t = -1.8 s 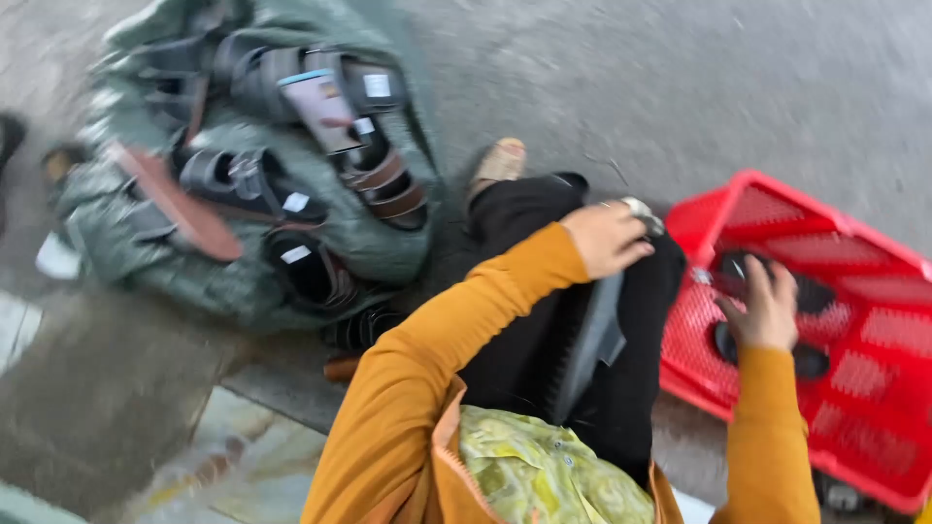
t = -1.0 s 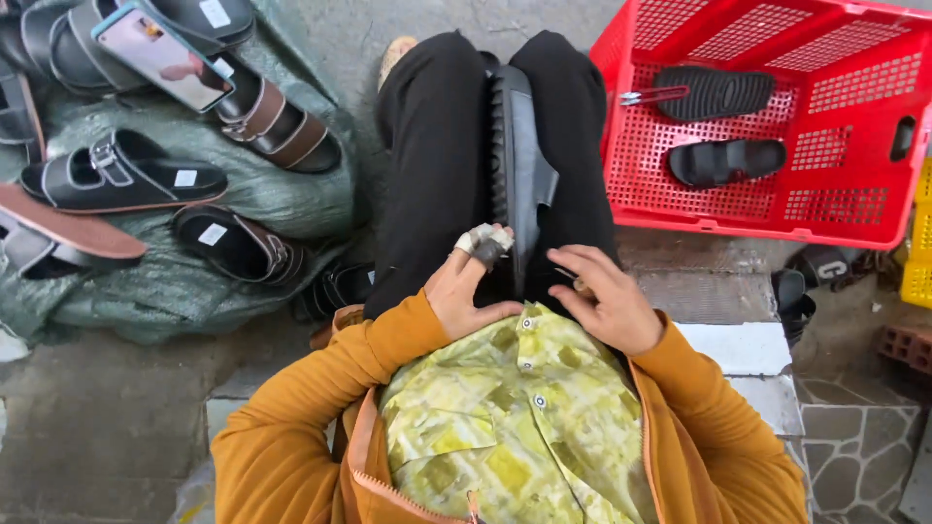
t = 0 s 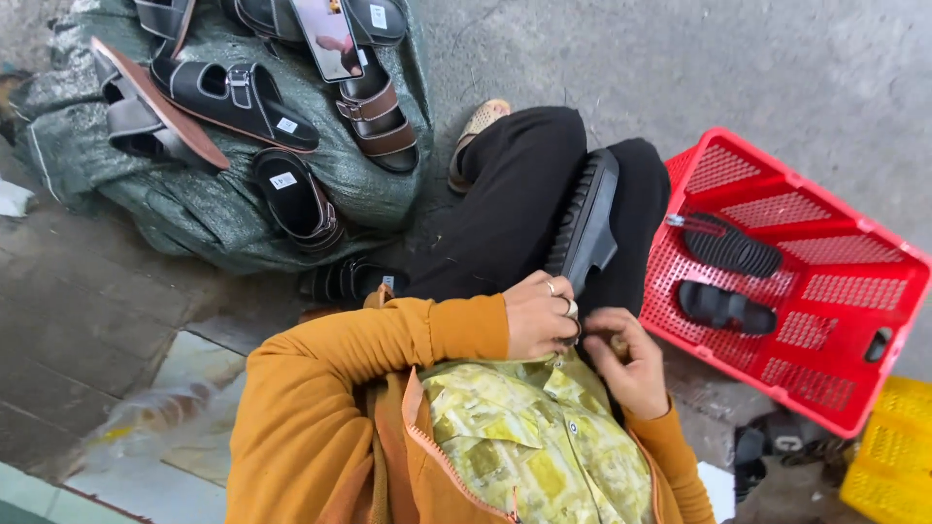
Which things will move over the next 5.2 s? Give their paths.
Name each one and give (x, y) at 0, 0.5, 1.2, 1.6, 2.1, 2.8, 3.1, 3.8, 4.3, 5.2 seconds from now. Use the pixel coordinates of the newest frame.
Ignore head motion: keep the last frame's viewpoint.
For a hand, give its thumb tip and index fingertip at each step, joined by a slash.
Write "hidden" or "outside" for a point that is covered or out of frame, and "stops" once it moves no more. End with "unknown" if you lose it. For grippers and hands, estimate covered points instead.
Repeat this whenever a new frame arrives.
black slide sandal with ridged sole: (587, 233) (579, 239) (585, 241) (588, 236) (603, 219) (597, 223) (592, 226) (587, 226) (587, 219) (588, 216)
wooden-handled stitching awl: (617, 345) (609, 369) (620, 372) (626, 374) (631, 369) (595, 325) hidden hidden hidden hidden
thin black thread: hidden hidden (604, 335) (567, 349) (541, 309) (504, 253) (489, 230) (489, 230) (489, 230) (562, 284)
left hand: (572, 351)/(560, 334) (588, 358)/(589, 329) (558, 342)/(577, 274) (568, 338)/(574, 259) (546, 242)/(557, 268) (570, 324)/(571, 249) (568, 328)/(559, 268) (565, 328)/(560, 266) (557, 333)/(559, 271) (572, 319)/(557, 307)
right hand: (587, 341)/(586, 329) (596, 369)/(598, 378) (774, 351)/(792, 329) (602, 362)/(599, 351) (614, 365)/(593, 348) (597, 333)/(584, 306) (596, 327)/(573, 304) (599, 334)/(565, 306) (569, 334)/(559, 314) (634, 350)/(601, 319)

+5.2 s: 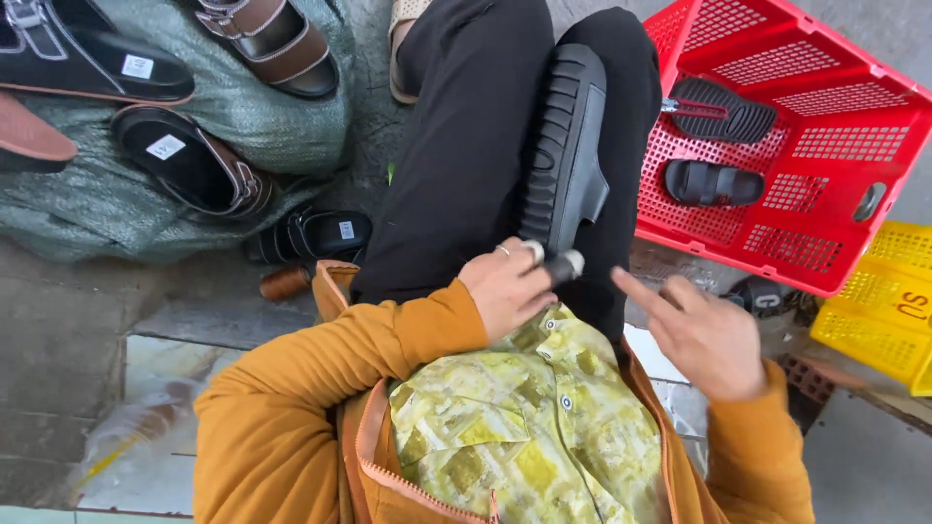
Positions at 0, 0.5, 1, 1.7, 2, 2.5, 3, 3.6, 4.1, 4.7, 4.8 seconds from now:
black slide sandal with ridged sole: (568, 160) (574, 171) (587, 162) (579, 164) (574, 160) (571, 160) (567, 160) (573, 161) (573, 168) (571, 164) (572, 160)
wooden-handled stitching awl: hidden hidden hidden hidden (568, 282) (571, 280) (574, 278) (613, 285) hidden hidden hidden
thin black thread: (544, 247) (608, 287) hidden hidden hidden (434, 192) hidden hidden hidden hidden hidden
left hand: (562, 296)/(542, 281) (537, 310)/(525, 314) (555, 225)/(560, 248) (553, 297)/(532, 241) (557, 291)/(541, 234) (548, 298)/(532, 240) (539, 307)/(523, 288) (532, 262)/(508, 244) (549, 290)/(526, 251) (552, 288)/(534, 247) (553, 288)/(539, 242)
right hand: (635, 315)/(595, 285) (804, 310)/(786, 287) (587, 309)/(575, 301) (600, 290)/(569, 267) (568, 292)/(553, 268) (584, 294)/(560, 272) (562, 286)/(564, 267) (639, 300)/(611, 272) (594, 295)/(562, 272) (584, 295)/(560, 269) (569, 290)/(554, 270)

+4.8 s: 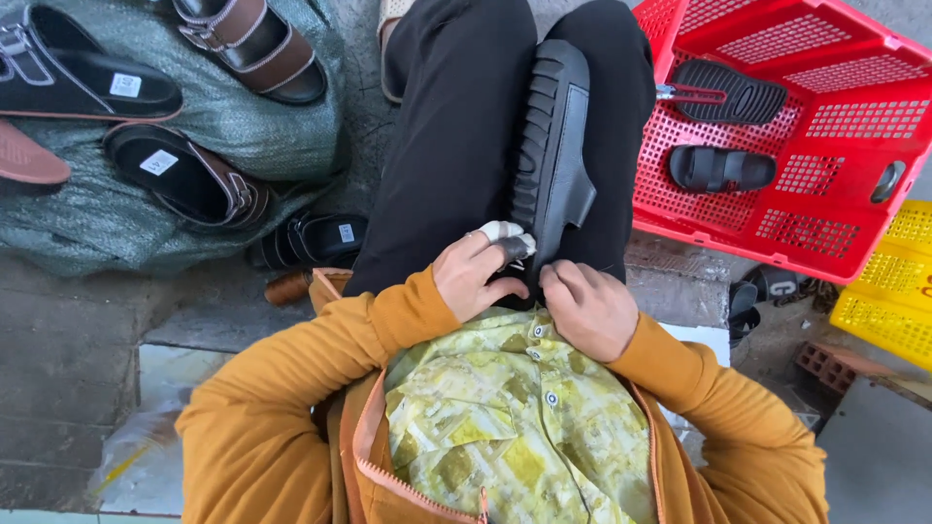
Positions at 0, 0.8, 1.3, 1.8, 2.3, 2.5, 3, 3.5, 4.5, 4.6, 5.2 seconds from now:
black slide sandal with ridged sole: (553, 163) (547, 159) (560, 163) (558, 167) (540, 176) (540, 173) (570, 172) (576, 169) (562, 166) stops
wooden-handled stitching awl: hidden hidden hidden (566, 292) (591, 306) (586, 316) (615, 348) (589, 317) hidden hidden (560, 282)
thin black thread: hidden hidden (598, 274) (424, 254) hidden hidden hidden hidden hidden hidden (412, 230)
left hand: (536, 295)/(521, 249) (548, 288)/(534, 262) (535, 306)/(514, 315) (536, 297)/(514, 309) (543, 314)/(530, 304) (544, 321)/(527, 293) (566, 330)/(557, 292) (531, 274)/(515, 297) (542, 295)/(535, 229) (541, 293)/(538, 228) (524, 308)/(513, 296)
right hand: (555, 296)/(540, 275) (610, 312)/(574, 280) (680, 293)/(683, 282) (587, 297)/(577, 289) (571, 312)/(567, 283) (560, 321)/(559, 317) (625, 346)/(625, 328) (580, 309)/(569, 298) (586, 292)/(556, 266) (588, 295)/(558, 267) (551, 294)/(554, 268)

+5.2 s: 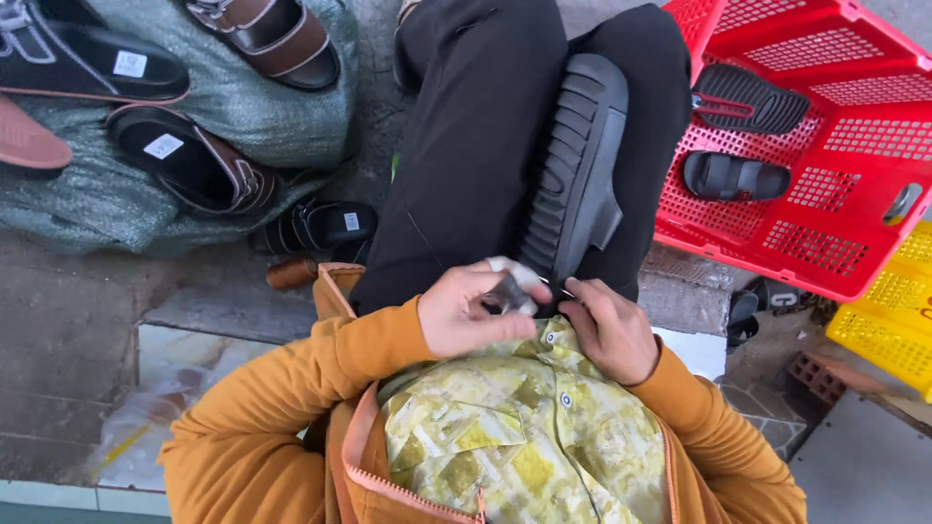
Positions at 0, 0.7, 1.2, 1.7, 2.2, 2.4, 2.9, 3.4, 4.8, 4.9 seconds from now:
wooden-handled stitching awl: (571, 295) (583, 306) (582, 300) (581, 294) (577, 292) (575, 291) (571, 289) (590, 302) hidden hidden
thin black thread: (425, 240) (449, 259) hidden hidden hidden hidden hidden (449, 250) hidden hidden
left hand: (535, 326)/(525, 312) (557, 331)/(529, 332) (530, 306)/(509, 290) (537, 109)/(532, 129) (565, 304)/(549, 244) (565, 301)/(546, 243) (538, 290)/(533, 278) (568, 317)/(548, 318) (563, 294)/(550, 239) (565, 292)/(552, 240)
right hand: (561, 306)/(565, 281) (592, 320)/(581, 307) (641, 320)/(615, 301) (582, 306)/(573, 280) (598, 305)/(572, 278) (590, 306)/(567, 277) (566, 297)/(570, 277) (608, 316)/(595, 304) (610, 292)/(580, 268) (610, 297)/(580, 270)

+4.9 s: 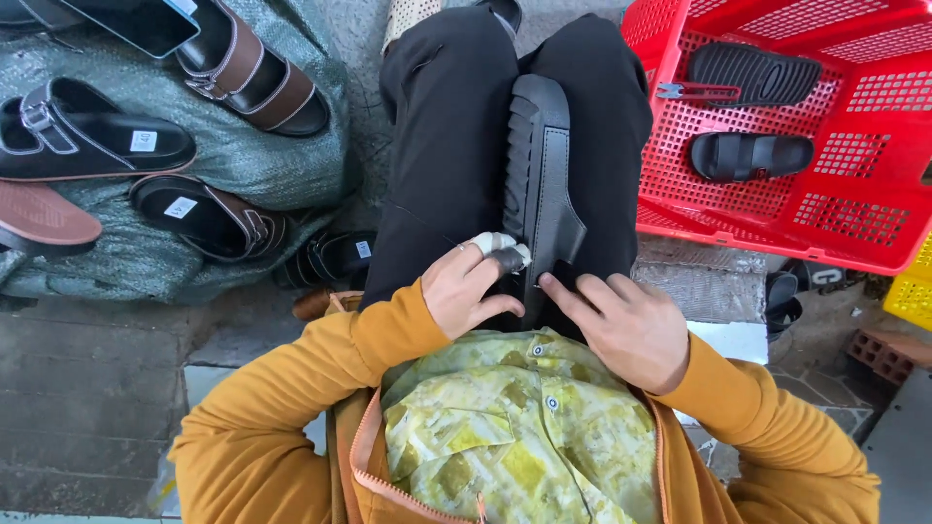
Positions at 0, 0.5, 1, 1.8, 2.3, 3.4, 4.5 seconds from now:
wooden-handled stitching awl: hidden (558, 296) (572, 313) (563, 307) (562, 303) (799, 267) (561, 285)
thin black thread: hidden hidden (427, 270) (425, 269) (423, 268) (596, 285) hidden
left hand: (533, 307)/(514, 258) (516, 312)/(516, 308) (537, 316)/(529, 316) (536, 326)/(510, 334) (532, 320)/(506, 334) (533, 329)/(522, 299) (540, 305)/(518, 236)
right hand: (583, 308)/(549, 284) (548, 303)/(543, 279) (591, 322)/(571, 309) (582, 315)/(570, 305) (577, 306)/(571, 300) (795, 254)/(776, 261) (584, 299)/(552, 274)

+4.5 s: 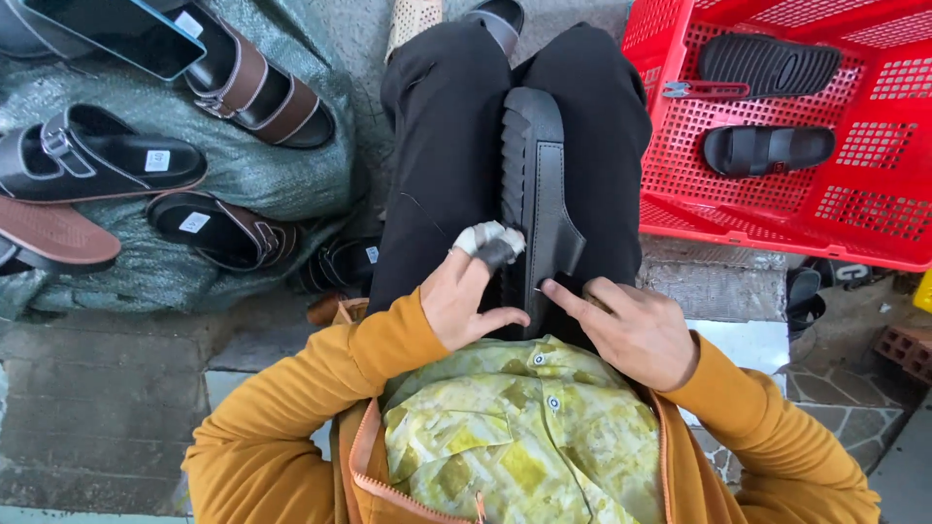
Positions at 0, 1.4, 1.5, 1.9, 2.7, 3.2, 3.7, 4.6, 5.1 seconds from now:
wooden-handled stitching awl: (559, 297) (633, 300) (638, 300) (576, 318) (582, 312) hidden hidden (652, 308) (851, 265)
thin black thread: hidden hidden (416, 289) (418, 291) (417, 232) (416, 191) hidden hidden (602, 278)
left hand: (537, 318)/(513, 250) (526, 303)/(506, 271) (551, 305)/(523, 292) (530, 332)/(517, 339) (479, 125)/(475, 155) (535, 309)/(515, 241) (539, 307)/(517, 237) (548, 301)/(544, 279) (535, 314)/(511, 314)
right hand: (583, 311)/(549, 287) (578, 310)/(548, 286) (621, 318)/(578, 289) (635, 324)/(612, 308) (580, 309)/(561, 294) (591, 302)/(552, 279) (558, 294)/(548, 278) (634, 315)/(592, 293) (743, 267)/(744, 242)

